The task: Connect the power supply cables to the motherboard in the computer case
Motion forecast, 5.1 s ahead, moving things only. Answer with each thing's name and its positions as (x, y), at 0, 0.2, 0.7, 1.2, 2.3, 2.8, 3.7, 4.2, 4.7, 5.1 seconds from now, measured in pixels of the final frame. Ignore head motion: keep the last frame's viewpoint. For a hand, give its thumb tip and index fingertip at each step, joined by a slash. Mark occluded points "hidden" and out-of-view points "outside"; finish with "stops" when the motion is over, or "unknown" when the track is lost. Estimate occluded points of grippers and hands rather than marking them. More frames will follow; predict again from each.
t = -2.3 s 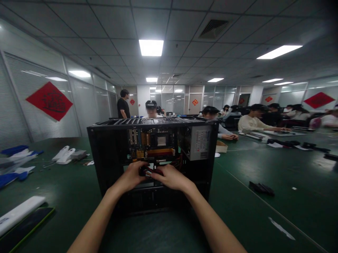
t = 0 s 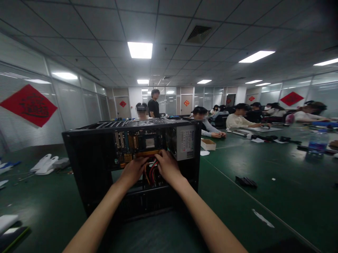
left hand: (147, 164)/(151, 159) (145, 166)/(149, 163) (146, 169)/(147, 167) (145, 168)/(147, 168) (144, 165)/(145, 166) (147, 166)/(148, 167) (148, 167)/(145, 168) stops
right hand: (160, 163)/(154, 158) (158, 166)/(155, 164) (159, 171)/(156, 169) (157, 172)/(155, 170) stops

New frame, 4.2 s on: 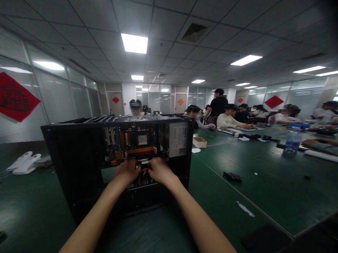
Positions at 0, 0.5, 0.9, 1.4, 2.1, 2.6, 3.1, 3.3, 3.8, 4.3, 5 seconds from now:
left hand: (140, 165)/(138, 166) (139, 165)/(138, 165) (140, 164)/(137, 163) (149, 168)/(143, 176) (144, 167)/(140, 172) (144, 170)/(138, 173) (144, 171)/(139, 172) (144, 170)/(139, 173) (144, 170)/(139, 172) (141, 161)/(139, 163) (138, 163)/(140, 163)
right hand: (150, 170)/(148, 168) (149, 170)/(149, 168) (149, 170)/(148, 167) (152, 167)/(149, 164) (153, 162)/(149, 162) (152, 164)/(147, 162) (151, 161)/(149, 162) stops

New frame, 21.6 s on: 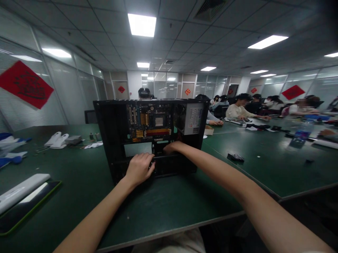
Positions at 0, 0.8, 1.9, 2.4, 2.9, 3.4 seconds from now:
red, yellow and black power cable bundle: hidden (164, 144) (158, 153) (158, 151) (151, 150) (155, 131)
left hand: (154, 162)/(154, 157) (163, 140)/(159, 132) (152, 155)/(155, 148) (152, 154)/(156, 147) (148, 153)/(145, 155) (150, 132)/(150, 130)

